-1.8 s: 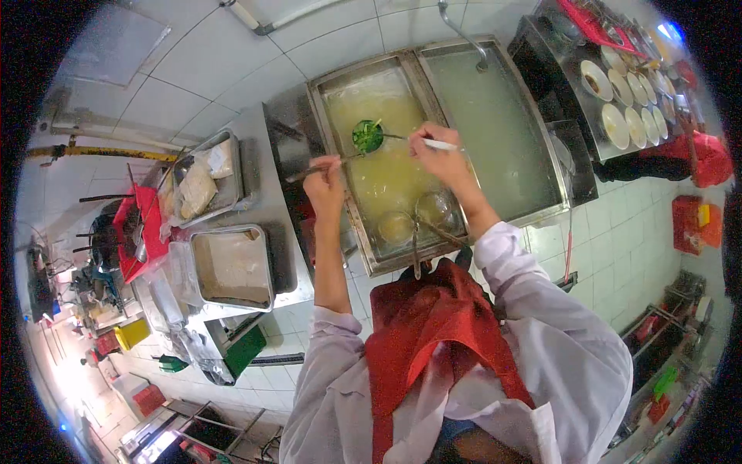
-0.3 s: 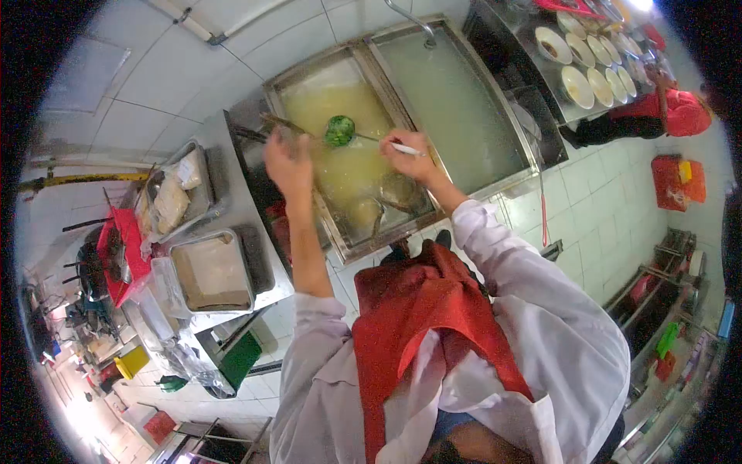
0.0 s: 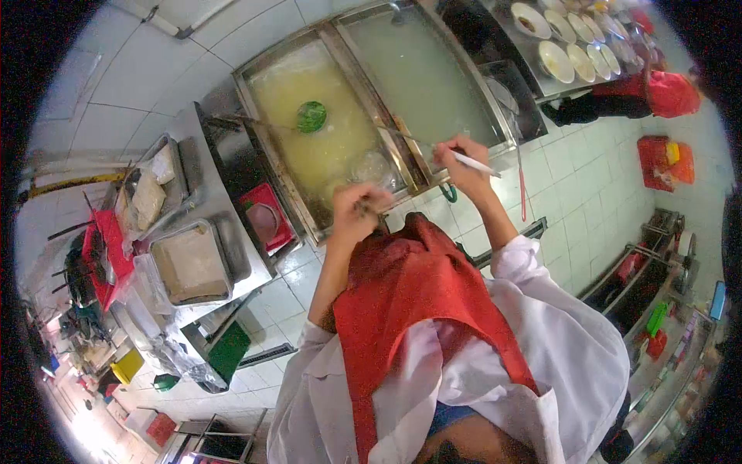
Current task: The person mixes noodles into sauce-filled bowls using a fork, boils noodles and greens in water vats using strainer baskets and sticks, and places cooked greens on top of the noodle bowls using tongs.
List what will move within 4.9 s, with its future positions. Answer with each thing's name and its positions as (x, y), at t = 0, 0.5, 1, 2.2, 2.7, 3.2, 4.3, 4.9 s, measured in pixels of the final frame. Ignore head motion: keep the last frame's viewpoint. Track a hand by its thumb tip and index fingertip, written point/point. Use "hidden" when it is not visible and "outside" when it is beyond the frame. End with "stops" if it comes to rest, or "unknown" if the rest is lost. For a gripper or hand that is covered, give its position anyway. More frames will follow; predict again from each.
white-handled metal cooking stick: (452, 154) (551, 197) (595, 215) (581, 230) (602, 243) (575, 245) (630, 143) (576, 142)
long-handled metal noodle basket: (371, 172) (381, 166) (396, 148) (347, 134) (346, 124) (341, 132) (512, 102) (479, 122)
long-handled metal noodle basket: (340, 191) (348, 200) (357, 191) (333, 185) (325, 176) (325, 186) (491, 130) (459, 146)
left hand: (378, 203)/(371, 180) (312, 165)/(311, 186) (237, 189)/(276, 173) (222, 144)/(239, 147) (210, 89)/(193, 92) (184, 150)/(213, 157) (547, 76)/(538, 89) (497, 108)/(492, 107)
right hand: (439, 143)/(440, 148) (526, 180)/(523, 180) (570, 190)/(564, 190) (568, 208)/(563, 212) (586, 220)/(581, 222) (586, 232)/(580, 233) (580, 115)/(576, 116) (524, 128)/(519, 128)

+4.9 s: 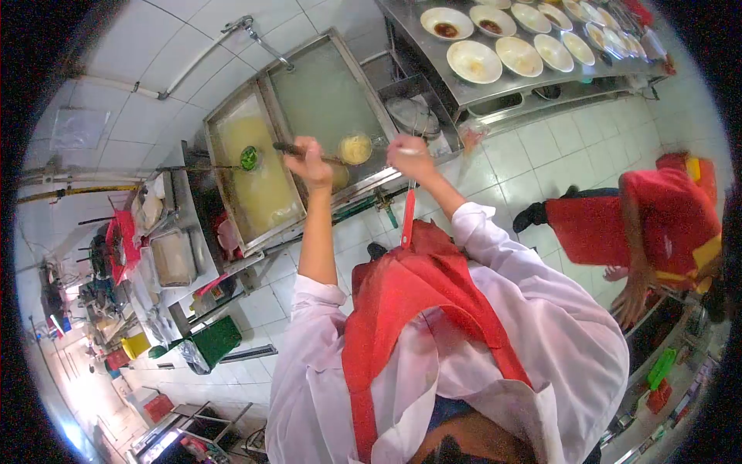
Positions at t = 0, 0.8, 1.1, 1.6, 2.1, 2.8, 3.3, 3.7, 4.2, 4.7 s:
white-handled metal cooking stick: (402, 151) (369, 182) (370, 180) (416, 181) (454, 145) stops
long-handled metal noodle basket: (356, 148) (361, 153) (365, 150) (375, 143) (393, 151) (365, 170) (292, 125) (330, 122) (342, 54) (338, 63)
long-handled metal noodle basket: (334, 175) (336, 179) (341, 180) (349, 171) (358, 167) (330, 190) (252, 158) (301, 153) (300, 98) (318, 109)
left hand: (311, 140)/(307, 140) (295, 130)/(305, 143) (294, 132)/(304, 146) (301, 125)/(309, 140) (349, 190)/(347, 201) (414, 255)/(394, 254) (312, 285)/(295, 275) (312, 215)/(315, 207) (331, 88)/(340, 89) (316, 119)/(330, 127)
right hand: (392, 147)/(389, 148) (363, 177)/(366, 178) (362, 177)/(364, 182) (411, 175)/(412, 180) (461, 146)/(457, 135) (350, 195)/(354, 200) (304, 158)/(310, 154) (333, 143)/(343, 144) (362, 88)/(356, 90) (368, 73)/(382, 76)

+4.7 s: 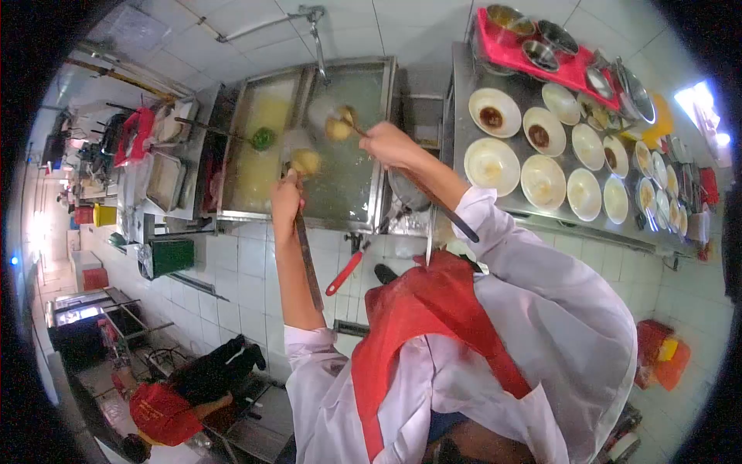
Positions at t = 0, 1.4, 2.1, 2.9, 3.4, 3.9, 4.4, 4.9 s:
long-handled metal noodle basket: (339, 123) (565, 129) (577, 117) (296, 184) (483, 171) (584, 215) (506, 175) (106, 224)
long-handled metal noodle basket: (303, 157) (504, 116) (524, 99) (254, 165) (423, 101) (526, 77) (445, 75) (115, 238)
left hand: (295, 166)/(304, 178) (488, 131)/(479, 131) (489, 128)/(480, 125) (249, 148)/(254, 153) (392, 115)/(389, 129) (488, 112)/(481, 115) (419, 112)/(420, 117) (134, 239)/(133, 235)
right hand: (361, 145)/(373, 154) (524, 156)/(528, 156) (519, 163)/(521, 165) (319, 249)/(327, 254) (439, 258)/(445, 260) (505, 270)/(510, 275) (401, 259)/(408, 274) (147, 276)/(147, 255)

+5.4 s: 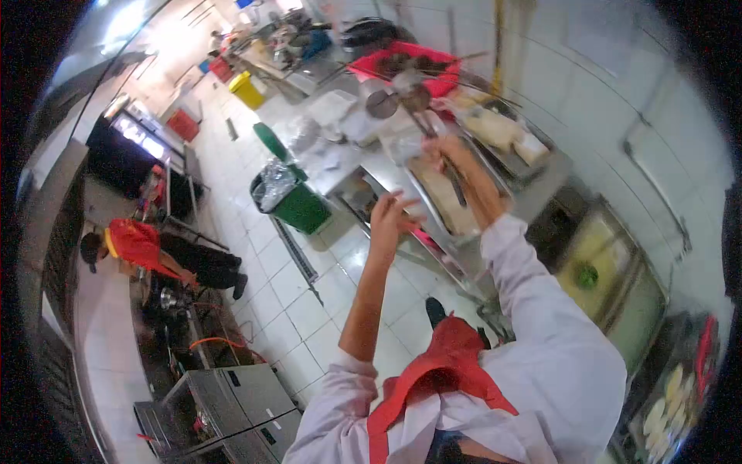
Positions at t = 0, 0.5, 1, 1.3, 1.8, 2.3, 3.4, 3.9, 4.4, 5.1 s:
long-handled metal noodle basket: (412, 89) (363, 62) hidden hidden hidden hidden hidden hidden hidden hidden
left hand: (400, 196)/(403, 188) (368, 417)/(370, 421) (349, 380)/(352, 380) (398, 352)/(398, 346) (603, 441)/(602, 439) (668, 379)/(665, 378) (686, 380)/(682, 376) unknown
right hand: (425, 138)/(427, 147) (391, 10)/(364, 17) (484, 328)/(474, 320) (534, 441)/(530, 429) outside (667, 428)/(669, 425) unknown

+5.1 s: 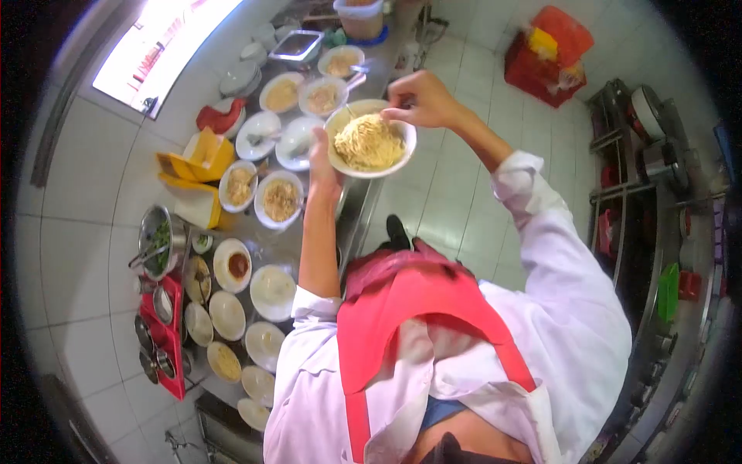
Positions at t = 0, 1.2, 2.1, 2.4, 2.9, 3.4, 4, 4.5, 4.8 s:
white mixing bowl: (370, 139) (389, 46) (375, 21) (373, 27) (365, 25) (346, 29) (327, 36) (279, 80) (256, 106)
metal fork: (373, 109) (399, 2) outside outside (370, 2) outside (334, 8) (284, 40) (259, 60)
left hand: (314, 124)/(342, 121) (350, 24)/(369, 33) (334, 8)/(353, 11) (331, 17)/(350, 17) (320, 15)/(339, 19) (302, 24)/(319, 21) (280, 34)/(301, 35) unknown
right hand: (388, 113)/(400, 107) outside outside outside (376, 4)/outside outside (334, 6)/(347, 2) unknown

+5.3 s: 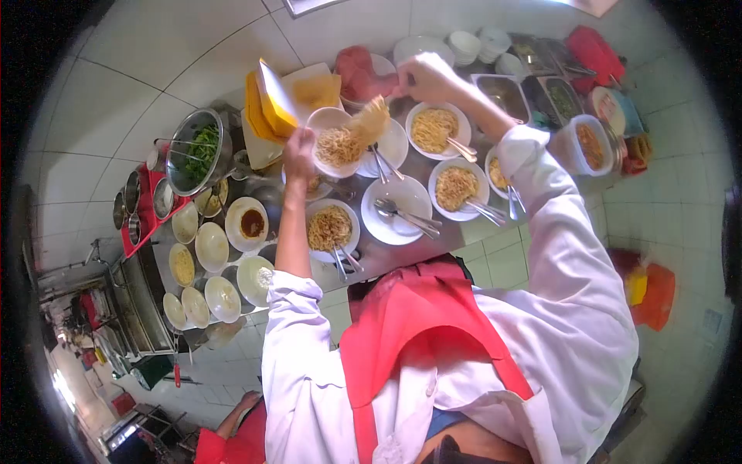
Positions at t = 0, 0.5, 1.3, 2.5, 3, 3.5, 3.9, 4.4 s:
white mixing bowl: (334, 143) (344, 124) (349, 107) (233, 227) (154, 284) (175, 262) (158, 275) (158, 275)
white mixing bowl: (181, 264) (181, 264) (181, 264) (181, 264) (181, 264) (181, 264) (181, 264) (238, 270)
metal fork: (392, 93) (387, 105) (395, 119) (388, 144) (232, 266) (189, 253) (177, 272) (203, 280)
left hand: (307, 125)/(312, 124) (345, 117)/(331, 104) (349, 112)/(337, 84) (212, 248)/(212, 233) (147, 295)/(151, 293) (168, 267)/(169, 267) (139, 272)/(146, 263) (194, 285)/(214, 274)
right hand: (403, 86)/(409, 82) (402, 102)/(407, 99) (403, 113)/(413, 110) (397, 137)/(407, 134) (239, 266)/(248, 264) (195, 265)/(199, 259) (185, 278)/(186, 277) (223, 293)/(225, 285)

